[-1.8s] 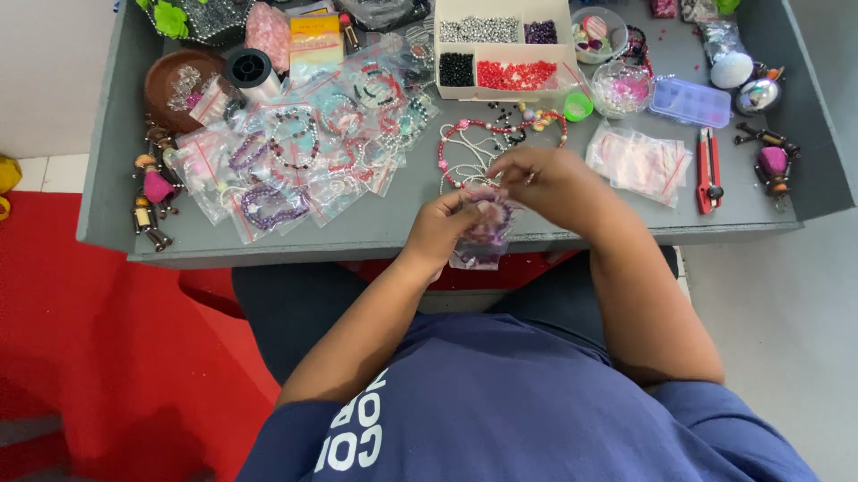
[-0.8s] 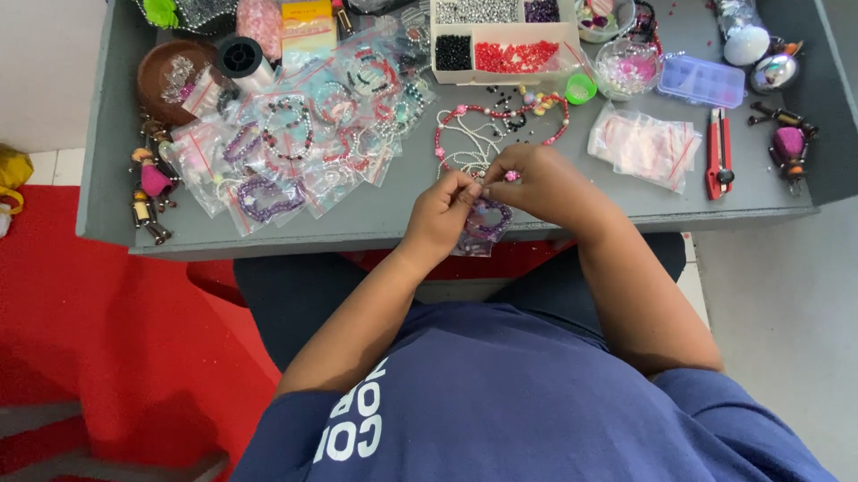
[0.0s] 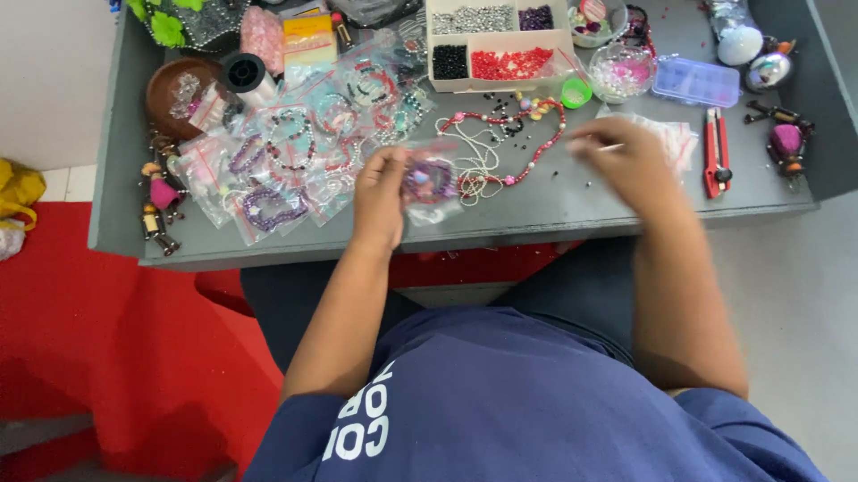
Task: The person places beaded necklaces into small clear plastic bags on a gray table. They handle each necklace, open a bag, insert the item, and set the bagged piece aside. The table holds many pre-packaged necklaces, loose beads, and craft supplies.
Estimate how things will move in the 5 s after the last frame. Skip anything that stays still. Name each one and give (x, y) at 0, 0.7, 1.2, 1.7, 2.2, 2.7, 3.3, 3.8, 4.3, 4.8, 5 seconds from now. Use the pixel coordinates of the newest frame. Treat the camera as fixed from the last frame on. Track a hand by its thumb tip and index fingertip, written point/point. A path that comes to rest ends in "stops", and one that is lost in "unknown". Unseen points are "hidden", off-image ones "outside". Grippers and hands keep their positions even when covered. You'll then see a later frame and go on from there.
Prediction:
clear zip bag with purple bead jewelry: (429, 182) (460, 194) (466, 199) (472, 214) (395, 160) (371, 133) stops
small clear zip bag: hidden hidden hidden hidden hidden hidden hidden hidden hidden (656, 155) (486, 197)
left hand: (402, 152)/(407, 159) (432, 170)/(443, 169) (464, 188)/(466, 189) (472, 199)/(472, 207) (370, 132)/(379, 132) (361, 297)/(360, 299) (337, 375)/(321, 367) (428, 338)/(414, 337) (414, 299)/(403, 306) (417, 277)/(419, 278) (439, 247)/(441, 241)
right hand: (575, 147)/(570, 130) (488, 180)/(487, 175) (471, 193)/(478, 186) (476, 199)/(483, 207) (557, 165)/(553, 161) (573, 307)/(595, 312) (597, 371)/(593, 376) (569, 339)/(578, 339) (674, 153)/(688, 171) (656, 150)/(656, 178) (497, 207)/(502, 202)

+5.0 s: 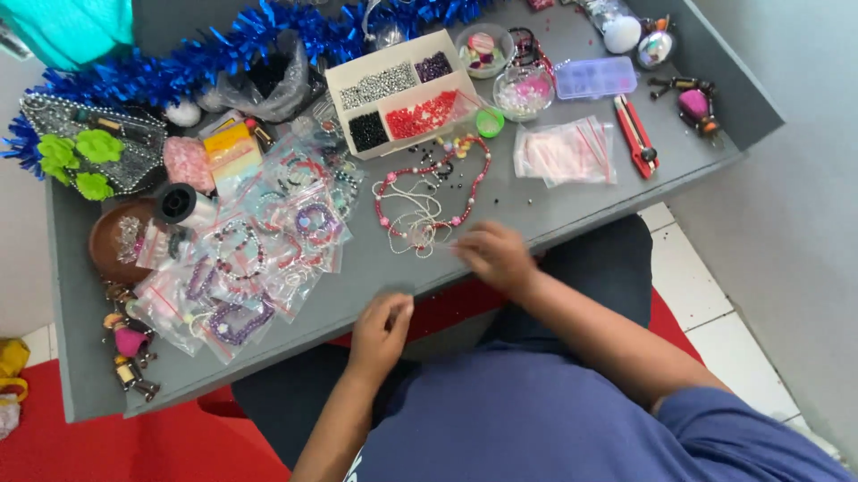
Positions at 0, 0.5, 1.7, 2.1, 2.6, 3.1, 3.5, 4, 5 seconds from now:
small clear zip bag: (440, 244) (405, 237) (408, 231) (402, 229) (420, 229) (414, 227) (410, 227) (406, 237) (390, 240)
left hand: (411, 305)/(411, 299) (401, 263)/(404, 256) (406, 260)/(405, 262) (406, 259)/(403, 264) (405, 264)/(408, 254) (402, 263)/(407, 264) (404, 264)/(407, 270) (399, 265)/(401, 276) (404, 273)/(407, 274)
right hand: (453, 249)/(456, 244) (410, 263)/(412, 258) (405, 267)/(410, 256) (411, 260)/(410, 255) (408, 265)/(410, 260) (412, 260)/(414, 262) (415, 259)/(416, 262) (418, 249)/(419, 247) (409, 256)/(407, 253)

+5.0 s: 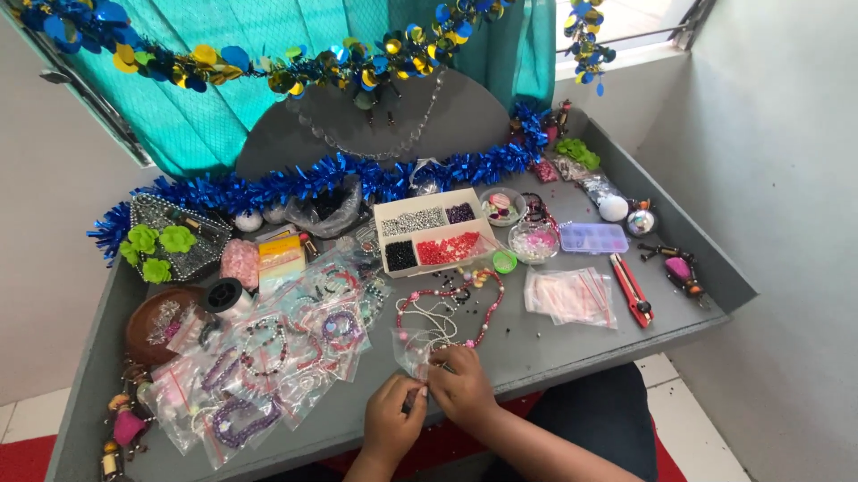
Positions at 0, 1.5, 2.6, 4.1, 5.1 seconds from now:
small clear zip bag: (413, 355) (420, 359) (407, 383) (412, 355) (387, 359)
left hand: (421, 390)/(424, 392) (422, 391)/(420, 396) (385, 385)/(391, 346) (379, 364)/(393, 373) (373, 361)/(386, 364)
right hand: (429, 373)/(426, 370) (425, 376)/(419, 353) (423, 412)/(416, 370) (427, 364)/(431, 336) (458, 317)/(458, 305)

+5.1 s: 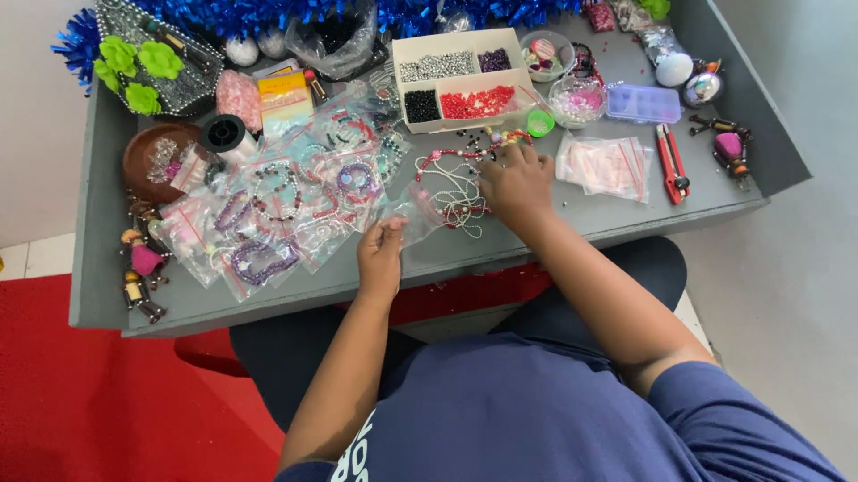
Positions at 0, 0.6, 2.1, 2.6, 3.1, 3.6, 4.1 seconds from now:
small clear zip bag: (409, 217) (402, 209) (322, 174) (252, 184) (284, 227) (454, 288) (387, 242)
long white pearl bead necklace: (459, 212) (467, 190) (584, 152) (583, 180) (584, 244) (520, 232) (565, 178)
left hand: (394, 217)/(407, 222) (389, 205)/(404, 212) (320, 191)/(325, 199) (259, 205)/(268, 208) (295, 216)/(321, 183) (438, 273)/(488, 268) (388, 241)/(383, 258)
right hand: (482, 183)/(484, 169) (473, 144)/(471, 143) (841, 124)/(836, 107) unknown

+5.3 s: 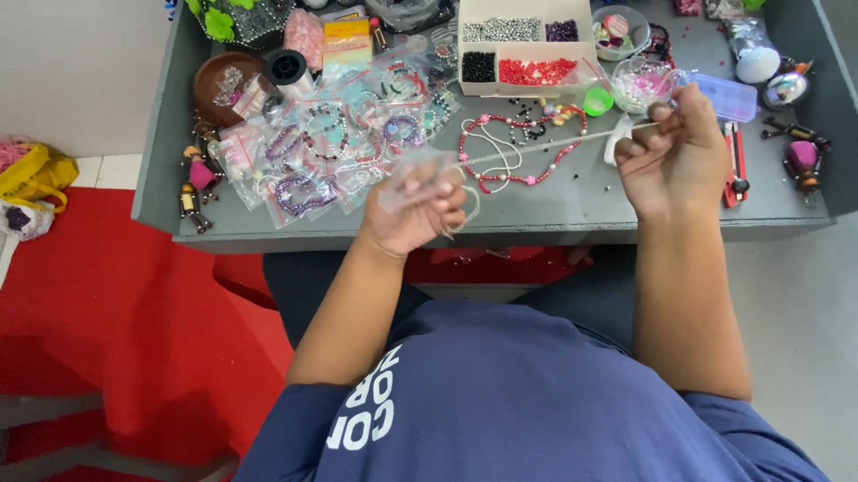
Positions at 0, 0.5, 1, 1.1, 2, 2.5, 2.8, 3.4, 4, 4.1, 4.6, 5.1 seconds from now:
small clear zip bag: (418, 179) (402, 156) (446, 188) (419, 169) (454, 184) (486, 224) (470, 194) (497, 198) (468, 175) (469, 176) (492, 198) (495, 204)
long white pearl bead necklace: (530, 150) (478, 204) (494, 195) (482, 194) (490, 219) (467, 254) (475, 239) (500, 227) (497, 182) (497, 190) (520, 176) (499, 187)
left hand: (419, 177)/(423, 190) (406, 149)/(413, 156) (437, 177)/(446, 193) (419, 161)/(421, 184) (448, 175)/(446, 193) (477, 201)/(479, 205) (461, 179)/(455, 194) (489, 191)/(486, 196) (464, 185)/(463, 190) (464, 187)/(485, 185) (488, 208)/(475, 221) (496, 211)/(479, 228)
right hand: (684, 86)/(677, 98) (547, 213)/(541, 201) (533, 157)/(536, 155) (524, 172)/(527, 169) (472, 207)/(470, 190) (481, 243)/(467, 199) (476, 213)/(473, 207) (518, 182)/(518, 191) (510, 177)/(510, 178) (506, 178)/(507, 178) (517, 164)/(525, 163) (502, 170)/(502, 164)

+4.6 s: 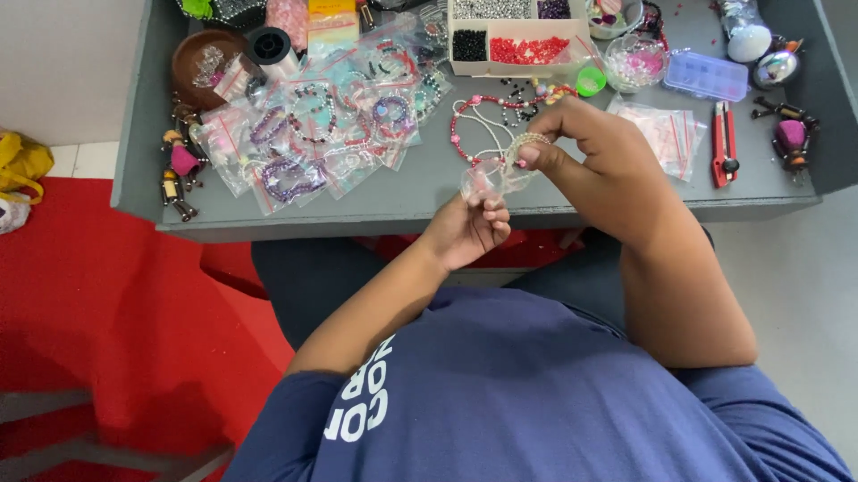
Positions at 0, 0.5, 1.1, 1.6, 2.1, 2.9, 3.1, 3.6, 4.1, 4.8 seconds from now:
small clear zip bag: (488, 182) (491, 189) (488, 190) (491, 187) (489, 187) (493, 163) (508, 181) (515, 183) (514, 198) (477, 230)
long white pearl bead necklace: (520, 157) (498, 169) (486, 184) (488, 191) (486, 189) (495, 170) (508, 186) (507, 188) (508, 199) (472, 232)
left hand: (484, 192)/(470, 206) (492, 195)/(475, 213) (492, 203)/(480, 209) (487, 204)/(482, 211) (489, 205)/(482, 210) (490, 199)/(513, 197) (455, 165)/(499, 162) (519, 207)/(514, 187) (513, 214)/(510, 187) (466, 183)/(467, 193)
right hand: (518, 144)/(525, 144) (501, 152)/(501, 145) (498, 171)/(493, 166) (522, 143)/(503, 123) (531, 168)/(522, 155) (523, 152)/(522, 151) (535, 161)/(530, 155) (526, 169)/(523, 137) (519, 179)/(516, 171) (468, 212)/(469, 209)

